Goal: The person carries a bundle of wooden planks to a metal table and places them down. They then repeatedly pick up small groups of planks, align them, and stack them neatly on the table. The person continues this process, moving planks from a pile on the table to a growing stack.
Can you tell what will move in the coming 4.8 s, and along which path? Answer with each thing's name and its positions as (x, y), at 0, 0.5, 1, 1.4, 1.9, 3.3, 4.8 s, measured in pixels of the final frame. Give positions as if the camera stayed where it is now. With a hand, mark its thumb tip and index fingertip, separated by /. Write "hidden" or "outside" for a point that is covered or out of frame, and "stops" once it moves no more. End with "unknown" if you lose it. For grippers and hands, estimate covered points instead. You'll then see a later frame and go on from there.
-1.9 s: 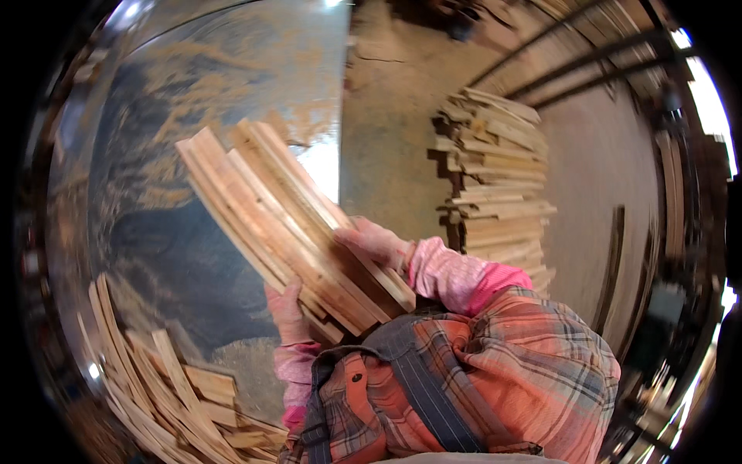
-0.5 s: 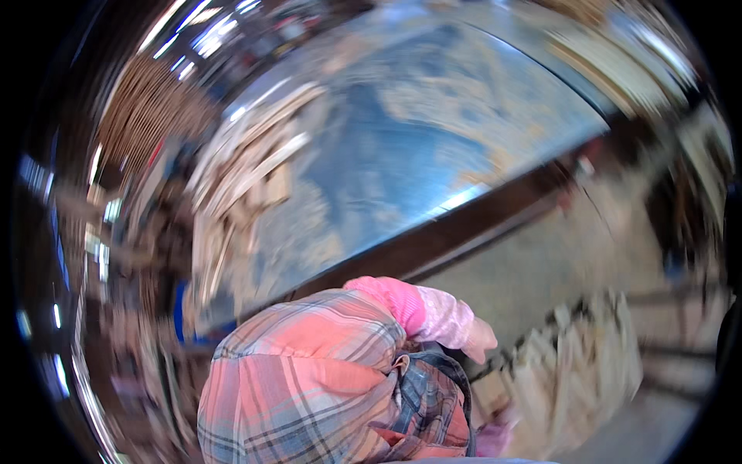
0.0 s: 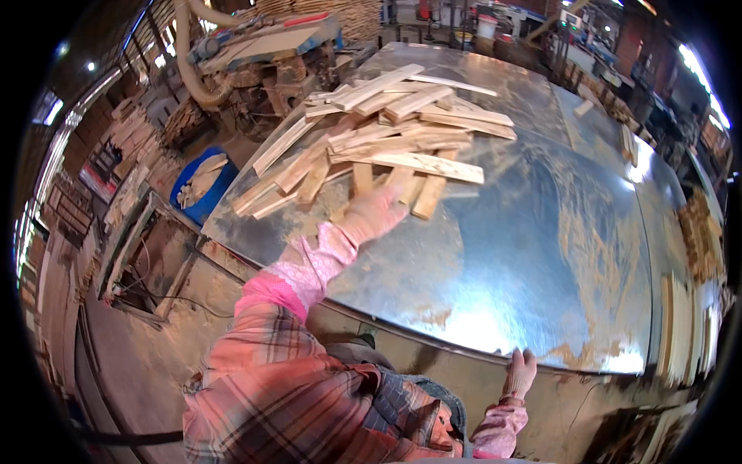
bundle of wooden planks: (388, 110) (388, 110) (403, 135) (407, 132) (458, 184) (488, 234) (538, 257)
left hand: (403, 210)/(399, 189) (356, 82)/(349, 89) (395, 84)/(389, 81) (409, 108)/(406, 108) (451, 200)/(445, 189) (478, 189)/(471, 173) (524, 266)/(515, 252)
right hand: (518, 352)/(521, 348) (446, 172)/(443, 178) (464, 129)/(468, 139) (449, 120)/(449, 130) (494, 193)/(492, 203) (509, 278)/(516, 269) (548, 282)/(541, 291)

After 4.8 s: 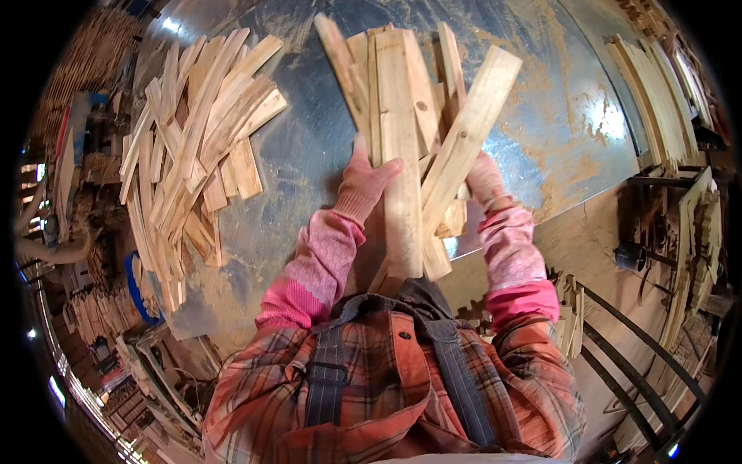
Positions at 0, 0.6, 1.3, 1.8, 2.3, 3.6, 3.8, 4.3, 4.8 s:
bundle of wooden planks: (412, 133) (429, 154) (414, 145) (409, 137) (423, 150) (428, 262) (454, 285) (519, 414) (498, 412)
left hand: (400, 159)/(381, 138) (391, 195)/(384, 189) (389, 251)/(376, 226) (359, 210)/(360, 193) (362, 144)/(354, 147) (358, 194)/(366, 183) (381, 218)/(389, 205) (501, 353)/(506, 341) (482, 374)/(488, 365)
right hand: (452, 149)/(452, 153) (420, 139)/(444, 115) (446, 89)/(463, 88) (440, 125)/(472, 106) (441, 157)/(456, 138) (415, 210)/(412, 221) (425, 232)/(424, 233) (479, 358)/(484, 351) (474, 390)/(464, 386)

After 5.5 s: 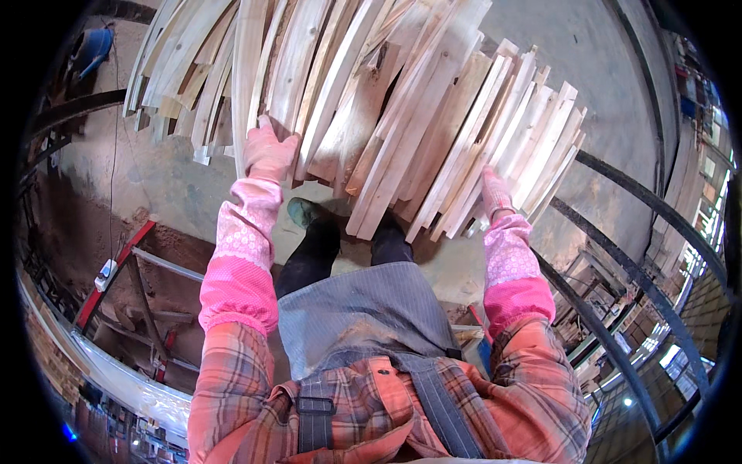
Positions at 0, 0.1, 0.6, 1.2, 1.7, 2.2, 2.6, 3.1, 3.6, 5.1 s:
short wooden plank: hidden hidden hidden hidden outside outside outside (356, 455) hidden hidden
left hand: (291, 136)/(267, 124) (314, 120)/(284, 95) (429, 180)/(415, 164) (522, 434)/(529, 404) outside outside outside (397, 446)/(400, 447) outside/(345, 460) (316, 446)/(316, 446)
right hand: (480, 170)/(489, 177) (476, 160)/(493, 165) (478, 121)/(497, 114) (187, 176)/(178, 156) (310, 449)/(299, 441) (331, 461)/(319, 454) (330, 447)/(319, 442) (331, 456)/(316, 457) (314, 446)/(311, 436) (289, 432)/(290, 426)

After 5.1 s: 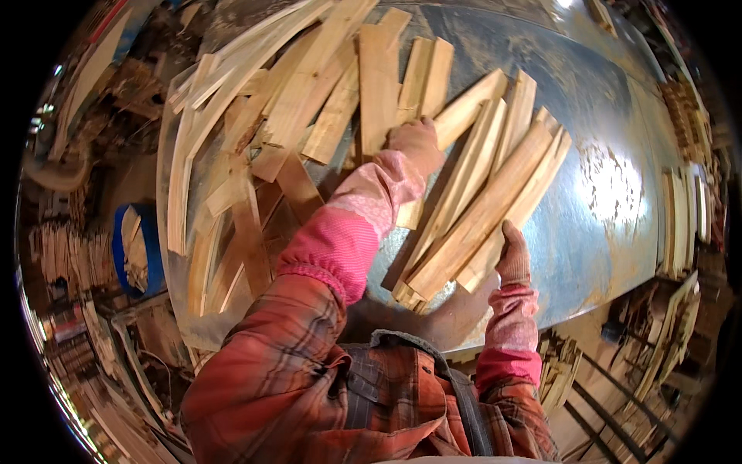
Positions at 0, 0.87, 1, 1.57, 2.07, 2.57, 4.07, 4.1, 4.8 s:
bundle of wooden planks: (481, 191) (456, 173) (449, 172) (458, 188) (461, 175) (472, 203) (536, 322) (535, 332) (532, 399)
left hand: (437, 150)/(421, 124) (369, 111)/(335, 99) (393, 114)/(375, 114) (378, 184)/(360, 157) (436, 146)/(418, 133) (455, 168)/(452, 170) (566, 304)/(557, 311) (569, 315)/(558, 321) (554, 402)/(545, 395)
right hand: (506, 223)/(497, 217) (494, 197)/(489, 193) (489, 191)/(487, 182) (509, 204)/(497, 194) (524, 193)/(500, 187) (538, 229)/(506, 224) (545, 383)/(537, 361) (542, 389)/(535, 367) (518, 421)/(519, 409)

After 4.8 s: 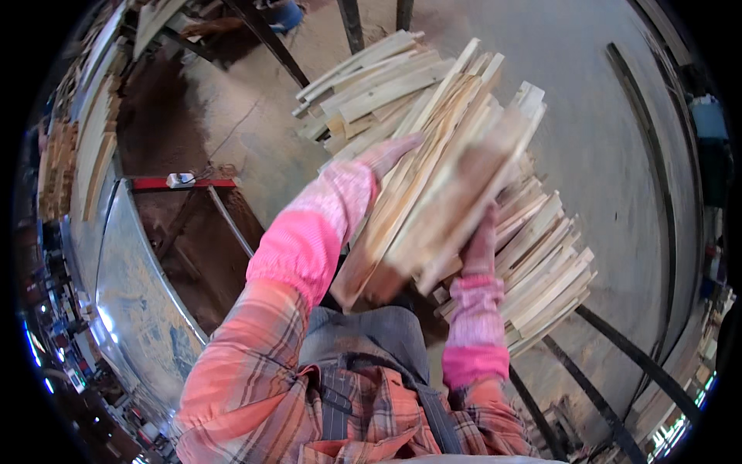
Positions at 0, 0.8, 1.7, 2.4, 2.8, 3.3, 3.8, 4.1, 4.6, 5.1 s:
bundle of wooden planks: (441, 186) (344, 135) hidden hidden hidden hidden hidden hidden hidden hidden
bundle of wooden planks: hidden hidden (238, 463) outside outside outside (203, 424) (200, 458) (200, 458) (200, 392)
long wooden plank: hidden hidden (309, 451) outside (238, 427) hidden hidden hidden hidden hidden
knotty wooden plank: hidden hidden hidden hidden hidden outside outside outside (276, 449) (198, 385)
left hand: (424, 142)/(424, 151) (258, 351)/(252, 348) outside outside outside (226, 431)/(228, 438) (278, 461)/outside (297, 459)/(304, 452) (284, 426)/(279, 418) (275, 413)/(278, 425)
right hand: (493, 205)/(471, 190) (328, 207)/(334, 197) (219, 441)/(213, 421) (226, 436)/(229, 424) (209, 428)/(215, 421) (202, 407)/(213, 405) (185, 349)/(162, 335) (241, 420)/(219, 408) (280, 432)/(273, 420) (223, 368)/(192, 355)

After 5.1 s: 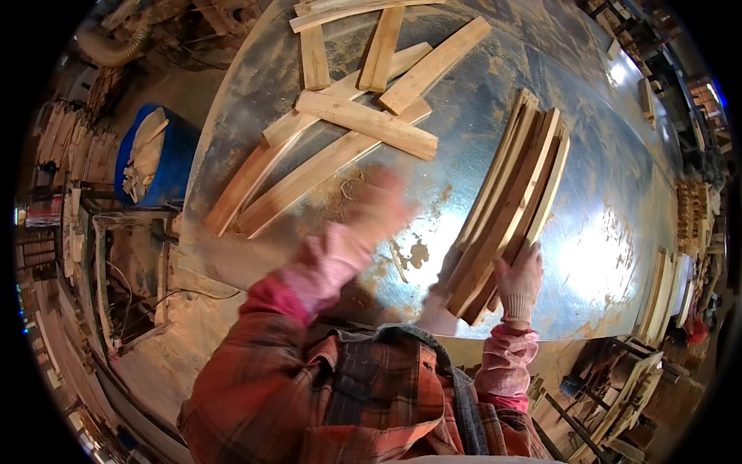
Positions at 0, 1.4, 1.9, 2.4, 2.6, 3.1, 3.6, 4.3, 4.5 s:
bundle of wooden planks: (516, 209) (523, 203) (523, 203) (523, 203) (514, 193) (499, 167) stops
flat wooden plank: (435, 64) (457, 59) (442, 91) (506, 184) (519, 200) hidden hidden hidden hidden
pair of pale wooden planks: (359, 8) (359, 8) (359, 8) (359, 8) (359, 8) (369, 4) (382, 16) (376, 74) (365, 65)
brown wooden plank: (381, 49) (381, 49) (381, 49) (381, 49) (381, 49) (382, 38) (391, 45) (361, 69) (372, 56)
left hand: (418, 208)/(396, 168) (416, 118)/(411, 86) (408, 121)/(425, 130) (471, 261)/(477, 246) (390, 189)/(382, 161) (306, 29)/(297, 23) (334, 11)/outside (331, 100)/(318, 76) (326, 93)/(332, 83)
right hand: (499, 259)/(529, 241) (464, 258)/(481, 246) (452, 263)/(466, 246) (468, 205)/(481, 203) (488, 234)/(507, 228) (385, 84)/(422, 67) (382, 76)/(415, 60) (350, 106)/(366, 96) (351, 86)/(368, 98)

